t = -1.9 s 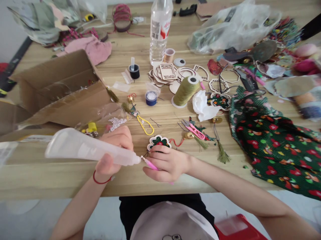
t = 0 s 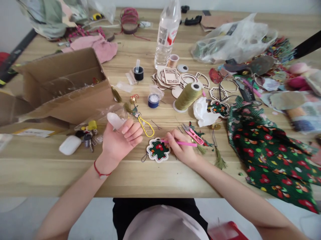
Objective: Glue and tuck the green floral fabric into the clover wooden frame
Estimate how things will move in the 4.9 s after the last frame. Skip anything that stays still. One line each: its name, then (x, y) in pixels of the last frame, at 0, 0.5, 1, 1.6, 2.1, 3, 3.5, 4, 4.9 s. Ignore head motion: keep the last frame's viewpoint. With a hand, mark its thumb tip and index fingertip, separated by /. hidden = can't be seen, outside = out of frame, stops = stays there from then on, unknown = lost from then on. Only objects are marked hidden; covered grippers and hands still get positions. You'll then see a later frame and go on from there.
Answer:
pink pen-shaped craft tool: (180, 143) (179, 144) (179, 143) (180, 144) (180, 145) (178, 149) (179, 147) (180, 149) (180, 145)
left hand: (122, 114)/(119, 132) (121, 112)/(120, 132) (121, 113)/(119, 131) (103, 111)/(121, 134) (154, 185)/(151, 166) (124, 156)/(131, 161) (122, 154)/(134, 161) unknown
right hand: (167, 134)/(169, 145) (166, 136)/(169, 145) (166, 135)/(170, 145) (166, 135)/(169, 145) (166, 136)/(168, 145) (163, 140)/(170, 149) (164, 139)/(169, 148) (165, 141)/(170, 150) (167, 137)/(167, 142)

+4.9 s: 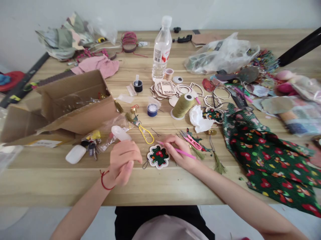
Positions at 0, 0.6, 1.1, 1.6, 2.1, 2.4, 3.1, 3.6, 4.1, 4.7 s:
pink pen-shaped craft tool: (179, 151) (177, 149) (176, 150) (175, 150) (170, 139) (158, 130) stops
left hand: (134, 159)/(140, 167) (135, 152)/(139, 165) (138, 152)/(139, 165) (140, 153)/(138, 166) (140, 157)/(137, 169) (134, 155)/(138, 167) (135, 166)/(140, 166) (131, 153)/(138, 167) stops
right hand: (166, 143)/(166, 148) (165, 142)/(165, 146) (164, 142)/(164, 146) (163, 143)/(163, 148) (158, 139)/(154, 138) (150, 133)/(150, 136) (149, 136)/(147, 138) stops

